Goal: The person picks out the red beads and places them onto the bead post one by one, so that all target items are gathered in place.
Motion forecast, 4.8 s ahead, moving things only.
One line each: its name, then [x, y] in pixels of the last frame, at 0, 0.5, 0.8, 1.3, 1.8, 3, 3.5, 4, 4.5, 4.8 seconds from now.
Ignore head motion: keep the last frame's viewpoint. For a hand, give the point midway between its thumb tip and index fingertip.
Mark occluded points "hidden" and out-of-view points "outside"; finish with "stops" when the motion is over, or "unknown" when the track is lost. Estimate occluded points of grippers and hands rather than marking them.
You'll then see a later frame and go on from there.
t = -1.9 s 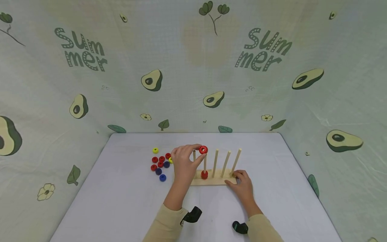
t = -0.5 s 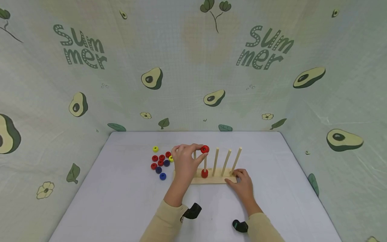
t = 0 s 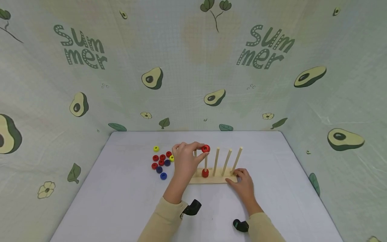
red bead: [206, 149] [206, 148] [206, 150] [206, 150] [206, 151] [205, 170] stops
left hand: [207, 151] [207, 151] [208, 151] [208, 151] [207, 152] [175, 148] [163, 158] [157, 164] [154, 167] [153, 168]

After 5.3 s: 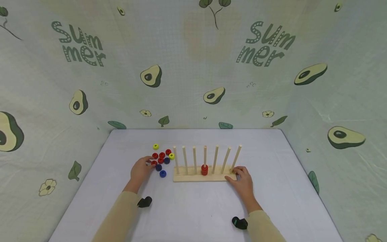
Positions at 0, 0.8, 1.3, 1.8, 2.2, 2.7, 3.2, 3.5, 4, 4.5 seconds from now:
red bead: [154, 163] [154, 163] [154, 163] [154, 162] [154, 161] [156, 155] [159, 150] [160, 147] [166, 142] [179, 144]
left hand: [153, 165] [154, 166] [154, 166] [154, 167] [154, 164] [158, 158] [162, 152] [162, 147] [167, 144] [182, 146]

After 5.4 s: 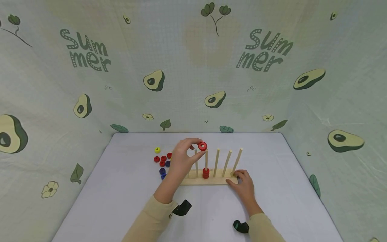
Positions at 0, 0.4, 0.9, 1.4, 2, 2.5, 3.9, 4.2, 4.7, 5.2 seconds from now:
red bead: [203, 146] [204, 147] [206, 148] [205, 149] [205, 149] [206, 149] [206, 168] stops
left hand: [204, 148] [206, 149] [207, 150] [207, 150] [207, 151] [208, 151] [209, 154] [208, 153] [194, 150] [176, 153]

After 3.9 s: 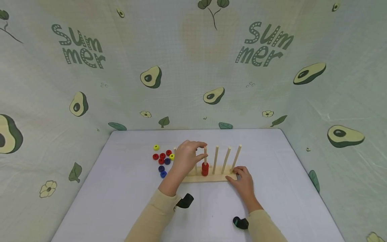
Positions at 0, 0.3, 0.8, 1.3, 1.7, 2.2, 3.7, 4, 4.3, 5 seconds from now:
left hand: [208, 152] [206, 151] [192, 148] [174, 151] [167, 156] [163, 160] [160, 162] stops

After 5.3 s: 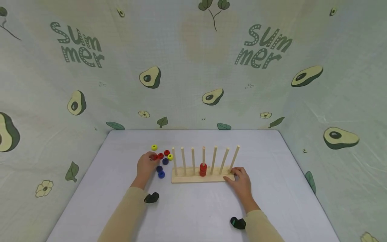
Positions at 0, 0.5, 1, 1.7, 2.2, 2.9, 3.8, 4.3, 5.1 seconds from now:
red bead: [156, 157] [157, 151] [160, 145] [169, 141] [181, 142] [197, 144] [203, 147] stops
left hand: [157, 160] [157, 152] [160, 146] [170, 142] [182, 143] [199, 146] [205, 150] stops

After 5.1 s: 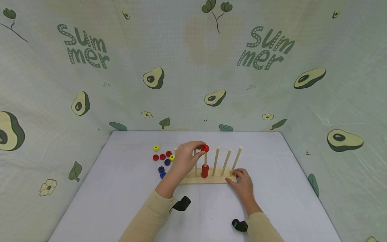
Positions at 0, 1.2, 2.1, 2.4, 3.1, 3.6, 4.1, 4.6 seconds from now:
red bead: [205, 148] [205, 149] [206, 150] [206, 159] [205, 164] stops
left hand: [206, 150] [208, 151] [208, 152] [208, 152] [206, 151] [193, 147] [179, 145] [171, 147]

